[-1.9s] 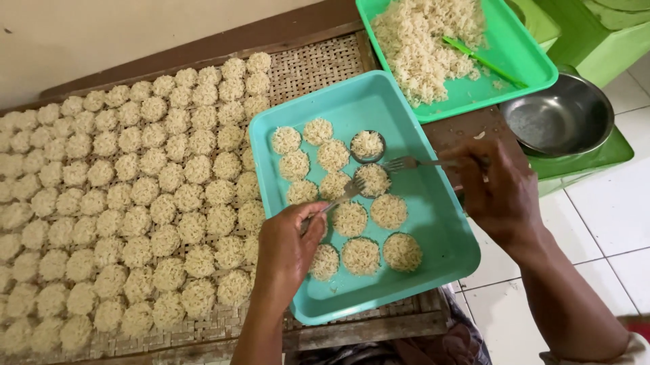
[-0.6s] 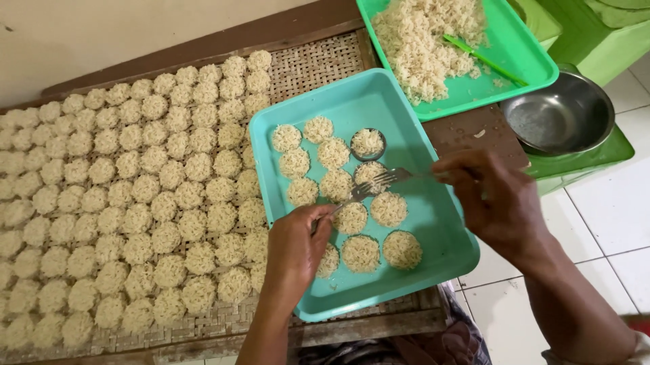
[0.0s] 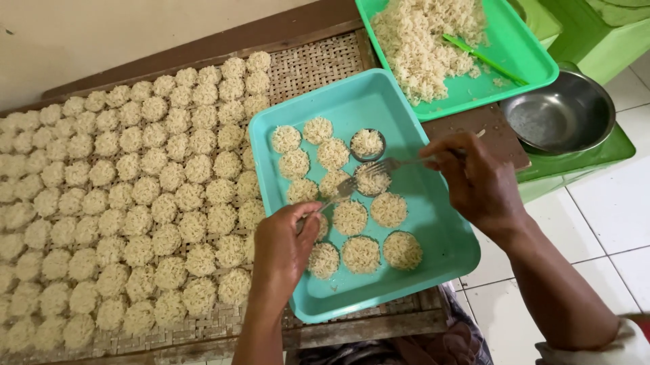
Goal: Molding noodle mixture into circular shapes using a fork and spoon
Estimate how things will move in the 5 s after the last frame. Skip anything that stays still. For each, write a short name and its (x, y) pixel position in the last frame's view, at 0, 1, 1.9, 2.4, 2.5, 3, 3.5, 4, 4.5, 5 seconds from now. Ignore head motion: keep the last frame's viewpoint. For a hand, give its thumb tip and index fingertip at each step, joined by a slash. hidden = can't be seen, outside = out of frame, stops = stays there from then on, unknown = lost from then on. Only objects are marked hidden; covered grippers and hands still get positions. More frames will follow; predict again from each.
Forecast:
metal fork: (329, 203) (350, 194) (339, 143) (334, 141) (326, 137) (335, 141) (337, 138) (347, 136) (350, 143) (330, 146)
metal fork: (411, 162) (435, 163) (404, 117) (408, 115) (401, 109) (397, 122) (401, 119) (411, 121) (408, 110) (400, 124)
left hand: (317, 222)/(317, 205) (340, 214)/(341, 196) (332, 156)/(338, 154) (318, 153)/(326, 146) (315, 150)/(320, 145) (324, 153)/(332, 149) (324, 150)/(333, 147) (335, 148)/(343, 146) (335, 153)/(343, 148) (323, 157)/(330, 153)
right hand: (441, 157)/(435, 149) (464, 157)/(456, 149) (424, 113)/(411, 111) (433, 115)/(421, 110) (427, 109)/(417, 103) (418, 126)/(411, 125) (426, 125)/(413, 129) (431, 133)/(424, 122) (424, 117)/(415, 118) (428, 127)/(417, 127)

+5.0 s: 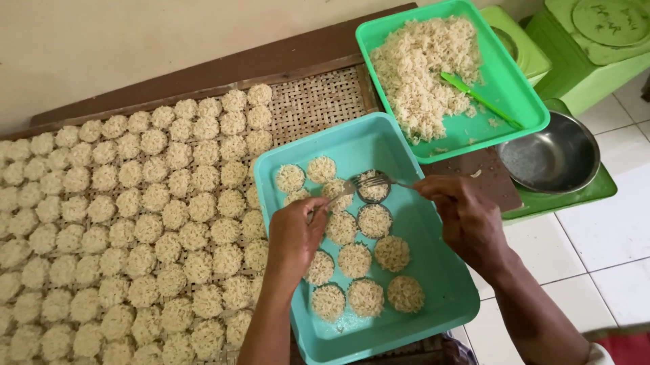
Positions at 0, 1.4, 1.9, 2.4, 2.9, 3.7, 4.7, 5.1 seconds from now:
metal fork: (333, 201) (340, 196) (341, 196) (350, 193) (346, 196) (350, 197) (330, 209) (332, 209)
metal fork: (404, 185) (422, 185) (416, 166) (420, 175) (413, 173) (419, 168) (408, 187) (406, 188)
left hand: (326, 214)/(333, 207) (328, 208)/(334, 201) (328, 208)/(335, 200) (339, 206)/(345, 198) (334, 208)/(342, 201) (339, 212)/(349, 203) (324, 222)/(331, 214) (325, 223)/(331, 215)
right hand: (432, 189)/(421, 188) (458, 180)/(444, 179) (445, 162)/(432, 160) (447, 175)/(433, 169) (431, 172)/(419, 171) (442, 172)/(430, 169) (433, 191)/(421, 191) (429, 192)/(417, 190)

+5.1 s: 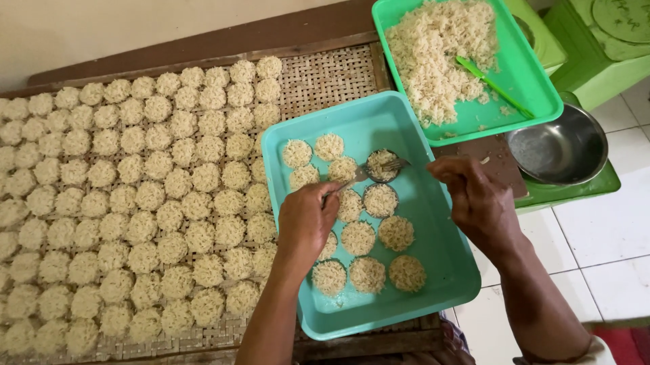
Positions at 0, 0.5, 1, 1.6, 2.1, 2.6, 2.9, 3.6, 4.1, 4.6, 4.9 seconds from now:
metal fork: (345, 185) (346, 184) (357, 175) (343, 181) (348, 187) (350, 188) (358, 189) (360, 172) (358, 173) (354, 176) (377, 135)
metal fork: (424, 166) (414, 154) (427, 156) (425, 160) (424, 164) (435, 168) (441, 159) (509, 92) (493, 85) (508, 93) (506, 89)
left hand: (338, 198)/(344, 191) (338, 199)/(343, 192) (349, 188)/(354, 182) (333, 195)/(338, 188) (340, 200)/(347, 192) (342, 198)/(351, 190) (352, 200)/(357, 195) (349, 190)/(349, 178) (346, 191)/(345, 177) (344, 190)/(345, 179) (365, 146)/(365, 138)
right hand: (448, 172)/(436, 169) (433, 155)/(422, 155) (453, 157)/(441, 154) (447, 160)/(433, 157) (453, 162)/(443, 162) (461, 163)/(452, 162) (472, 157)/(462, 154) (541, 82)/(534, 87) (530, 78)/(523, 80) (547, 85)/(538, 88) (545, 77)/(531, 83)

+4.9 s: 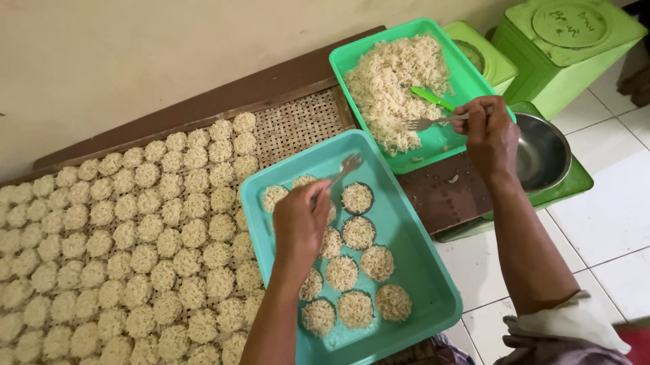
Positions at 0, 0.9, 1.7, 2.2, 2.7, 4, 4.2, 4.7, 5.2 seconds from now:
metal fork: (335, 178) (374, 131) (379, 133) (336, 200) (316, 230) (316, 224) (319, 230) (315, 226) (323, 215)
metal fork: (446, 120) (445, 117) (445, 119) (423, 161) (394, 194) (397, 191) (401, 193) (396, 193) (382, 184)
left hand: (325, 190)/(326, 182) (370, 141)/(373, 136) (374, 141)/(376, 137) (325, 217)/(328, 205) (308, 245)/(312, 234) (305, 242)/(310, 232) (311, 242)/(316, 231) (305, 243)/(311, 230) (314, 228)/(319, 216)
right hand: (476, 106)/(466, 112) (485, 107)/(473, 110) (478, 109)/(467, 113) (467, 145)/(455, 150) (413, 191)/(398, 187) (427, 184)/(414, 183) (427, 185)/(416, 185) (428, 182)/(417, 184) (404, 182)/(394, 181)

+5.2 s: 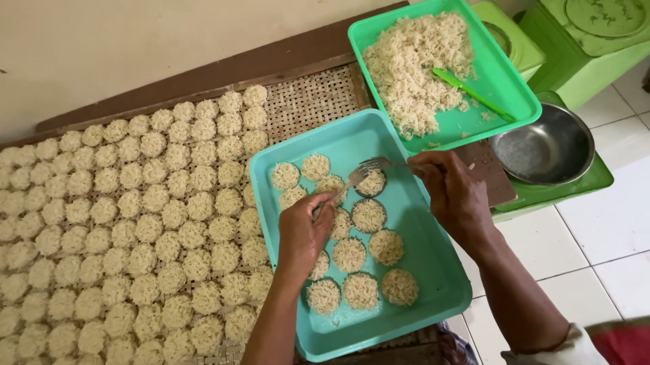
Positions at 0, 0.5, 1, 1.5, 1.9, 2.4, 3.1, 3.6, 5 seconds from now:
metal fork: (338, 193) (332, 201) (326, 205) (328, 208) (331, 209) (330, 194) (334, 194) (331, 194) (339, 247)
metal fork: (403, 164) (419, 178) (400, 181) (405, 185) (415, 177) (465, 105) (467, 89) (465, 86) (408, 215)
left hand: (328, 205)/(334, 194) (321, 217)/(328, 206) (316, 220)/(323, 211) (319, 222)/(327, 211) (322, 220)/(329, 210) (324, 210)/(324, 195) (323, 208)/(328, 197) (319, 209)/(327, 198) (332, 263)/(333, 248)
right hand: (427, 163)/(416, 161) (441, 176)/(431, 175) (425, 185)/(411, 185) (430, 185)/(423, 181) (438, 176)/(427, 173) (517, 99)/(512, 99) (494, 79)/(486, 82) (510, 82)/(503, 81) (430, 220)/(424, 212)

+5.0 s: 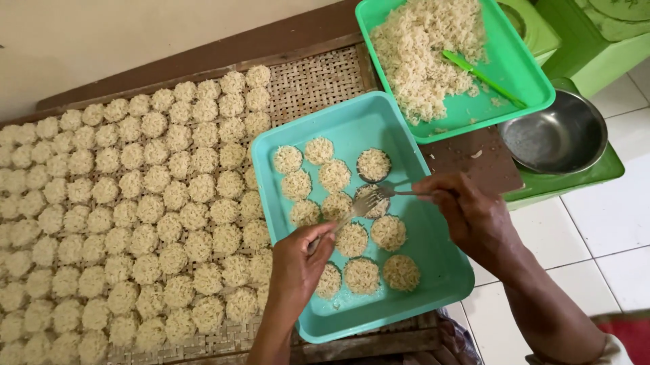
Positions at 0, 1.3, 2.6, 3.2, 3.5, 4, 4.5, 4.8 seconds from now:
metal fork: (342, 223) (336, 226) (340, 225) (326, 217) (342, 220) (339, 220) (331, 224) (336, 229)
metal fork: (412, 193) (455, 141) (469, 73) (423, 166) (414, 186) (426, 181) (415, 187) (420, 186)
left hand: (334, 239)/(336, 224) (329, 246)/(332, 230) (331, 242)/(333, 227) (315, 237)/(316, 222) (335, 238)/(337, 223) (332, 238)/(334, 225) (323, 243)/(322, 227) (328, 246)/(329, 233)
right hand: (435, 198)/(429, 189) (531, 127)/(524, 137) (515, 71)/(512, 68) (462, 156)/(454, 148) (434, 184)/(426, 175) (470, 179)/(456, 170) (449, 181)/(444, 176) (456, 183)/(443, 183)

